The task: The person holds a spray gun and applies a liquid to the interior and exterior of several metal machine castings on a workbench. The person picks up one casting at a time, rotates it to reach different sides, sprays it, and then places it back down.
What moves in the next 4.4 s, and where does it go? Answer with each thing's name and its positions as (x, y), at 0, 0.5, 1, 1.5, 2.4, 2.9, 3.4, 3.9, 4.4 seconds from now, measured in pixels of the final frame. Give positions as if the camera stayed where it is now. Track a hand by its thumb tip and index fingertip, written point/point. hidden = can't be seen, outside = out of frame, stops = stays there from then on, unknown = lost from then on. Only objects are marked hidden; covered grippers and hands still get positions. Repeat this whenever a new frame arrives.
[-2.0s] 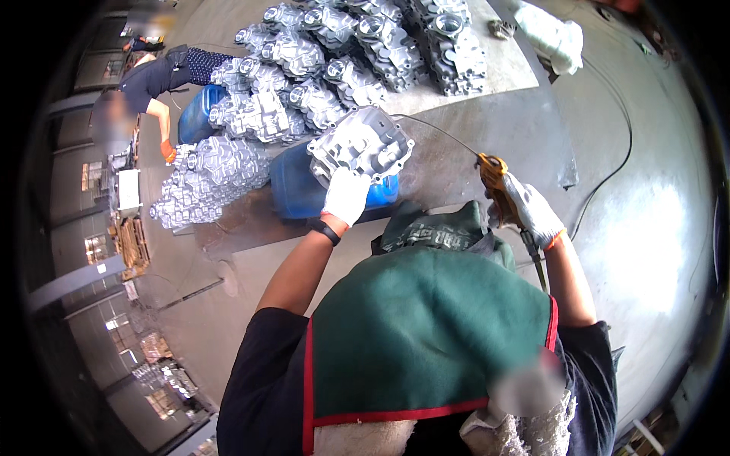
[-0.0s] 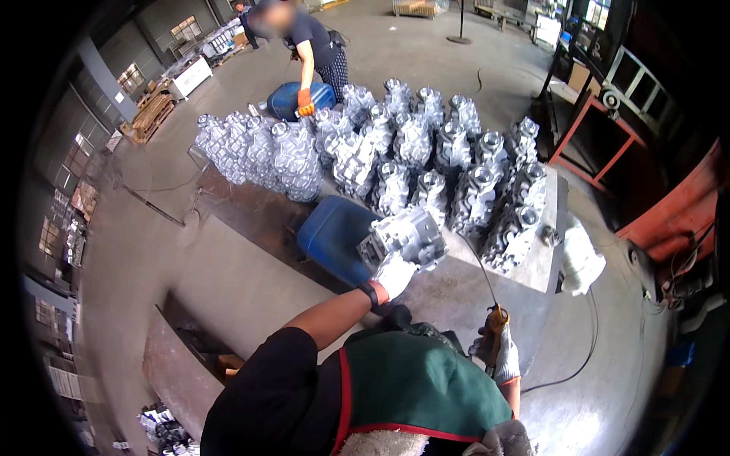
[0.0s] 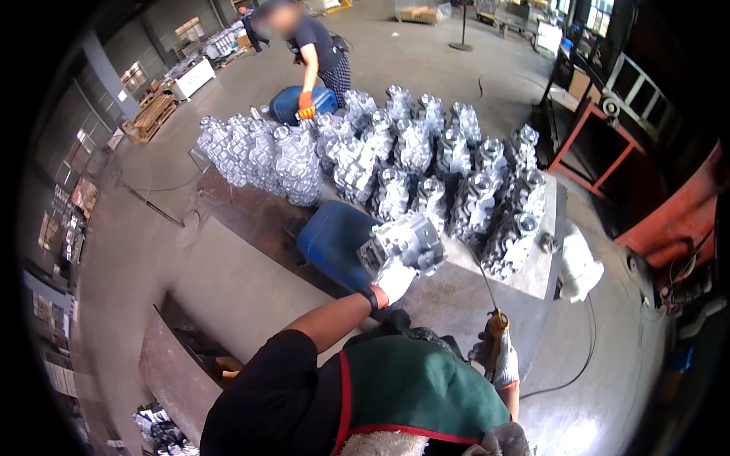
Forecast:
silver metal housing casting: (404, 245) (400, 247) (404, 246) (405, 244) (359, 240) (359, 240) (362, 243) (368, 247) (380, 237)
orange spray gun with long nozzle: (496, 334) (557, 345) (505, 336) (490, 330) (502, 285) (450, 262) (491, 311) (482, 324) (501, 323)
left hand: (413, 273)/(410, 274) (412, 266)/(411, 266) (417, 275)/(410, 276) (415, 271)/(413, 270) (385, 273)/(379, 263) (387, 275)/(380, 267) (392, 273)/(388, 258) (352, 230)/(345, 225) (370, 230)/(358, 221)
right hand: (506, 329)/(485, 332) (567, 325)/(552, 339) (516, 330)/(495, 334) (502, 325)/(482, 333) (513, 275)/(500, 297) (455, 260)/(452, 272) (504, 307)/(482, 316) (494, 322)/(474, 329) (514, 320)/(490, 327)

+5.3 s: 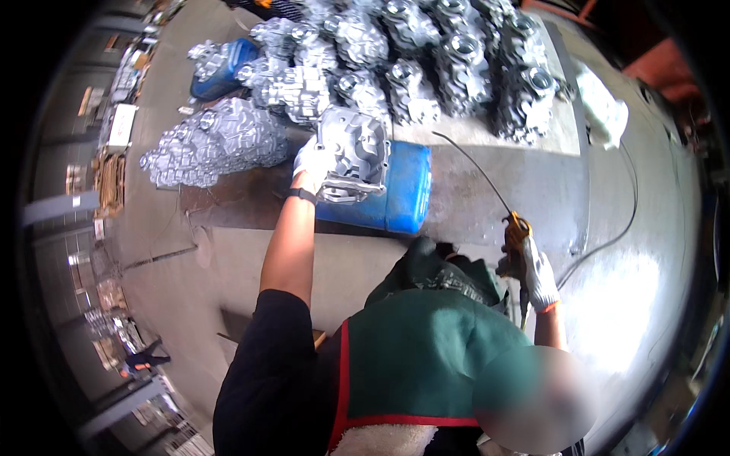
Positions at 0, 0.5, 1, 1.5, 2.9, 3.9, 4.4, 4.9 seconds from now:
silver metal housing casting: (352, 154) (258, 132) (257, 103) (246, 74) (290, 93) (288, 110) (353, 156) (383, 185)
orange spray gun with long nozzle: (517, 236) (483, 181) (403, 102) (310, 47) (305, 38) (452, 128) (510, 195) (503, 254)
left hand: (333, 155)/(334, 136) (248, 146)/(234, 137) (242, 97)/(247, 93) (248, 52)/(262, 49) (276, 99)/(274, 102) (274, 124)/(273, 115) (338, 158)/(328, 135) (373, 177)/(365, 159)
right hand: (528, 236)/(507, 248) (496, 170)/(471, 186) (413, 93)/(400, 118) (308, 39)/(318, 59) (307, 40)/(312, 37) (465, 115)/(443, 129) (524, 191)/(496, 197) (511, 250)/(500, 274)

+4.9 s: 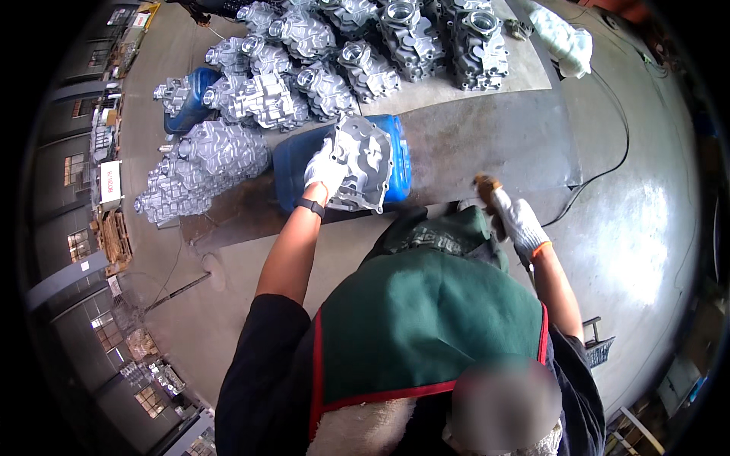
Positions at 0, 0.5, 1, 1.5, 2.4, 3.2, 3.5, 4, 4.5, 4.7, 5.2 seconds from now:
silver metal housing casting: (358, 163) (351, 157) (318, 143) (329, 140) (351, 141) stops
orange spray gun with long nozzle: (489, 195) (482, 176) (417, 141) (387, 126) (413, 118) (442, 165) (446, 150) (475, 183) (482, 183) (485, 183) (484, 176)
left hand: (346, 158)/(335, 144) (331, 150)/(332, 138) (297, 147)/(300, 147) (307, 137)/(305, 134) (332, 125)/(324, 125) (334, 131)/(324, 126) (340, 126)/(334, 124) (340, 128)/(328, 122) (339, 129)/(326, 121) (342, 130)/(328, 122) (345, 133)/(324, 120)
right hand: (495, 188)/(493, 217) (486, 174)/(481, 195) (419, 141)/(425, 163) (385, 127)/(402, 144) (409, 118)/(423, 135) (447, 165)/(453, 187) (446, 152)/(458, 165) (483, 171)/(469, 185) (488, 174)/(473, 184) (493, 172)/(477, 179) (493, 170)/(480, 176)

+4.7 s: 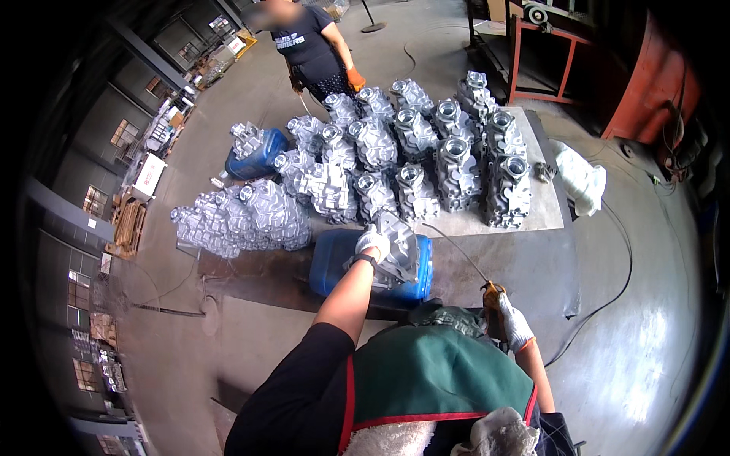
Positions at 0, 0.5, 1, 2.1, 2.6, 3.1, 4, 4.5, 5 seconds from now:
silver metal housing casting: (391, 249) (391, 248) (390, 247) (366, 248) (364, 250) (371, 245) (343, 248) stops
orange spray gun with long nozzle: (492, 302) (492, 298) (492, 297) (503, 306) (495, 307) (498, 292) (479, 264) (401, 232) (375, 231)
left hand: (384, 236)/(374, 226) (385, 240)/(371, 224) (384, 235)/(374, 229) (352, 244)/(352, 237) (346, 254)/(342, 244) (354, 239)/(350, 239) (327, 250)/(323, 251) (313, 233)/(313, 233) (322, 243)/(322, 244)
right hand: (500, 293)/(486, 299) (500, 292)/(488, 298) (498, 293)/(482, 301) (516, 298)/(493, 305) (506, 296)/(486, 309) (512, 283)/(491, 293) (490, 250)/(469, 262) (402, 228)/(402, 244) (369, 227)/(385, 245)

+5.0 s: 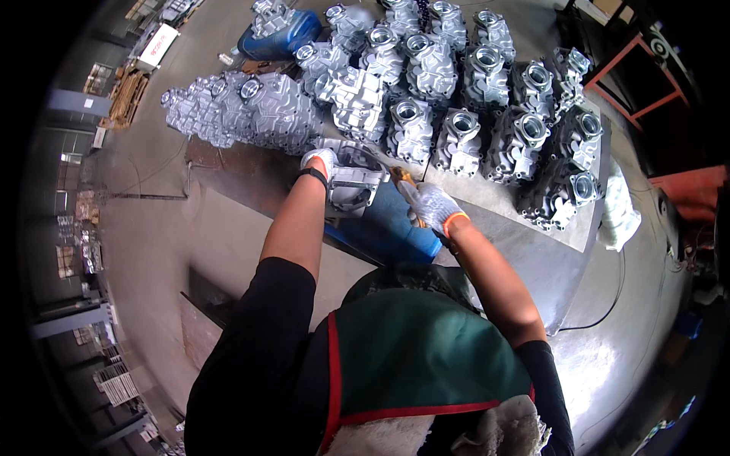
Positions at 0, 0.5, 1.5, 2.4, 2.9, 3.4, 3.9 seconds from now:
silver metal housing casting: (349, 177) (336, 182) (353, 175) (352, 183) (383, 203) (374, 194) (346, 177)
orange spray gun with long nozzle: (405, 188) (384, 187) (439, 209) (488, 267) (494, 272) (506, 267) (664, 283)
left hand: (332, 166)/(332, 165) (313, 169)/(312, 169) (334, 159)/(335, 160) (338, 179)/(329, 167) (370, 204)/(365, 174) (367, 194)/(355, 169) (329, 183)/(309, 169)
right hand: (400, 184)/(410, 208) (377, 185)/(388, 201) (443, 197)/(434, 217) (506, 259)/(482, 256) (493, 278)/(488, 286) (522, 261)/(502, 258) (669, 276)/(651, 270)

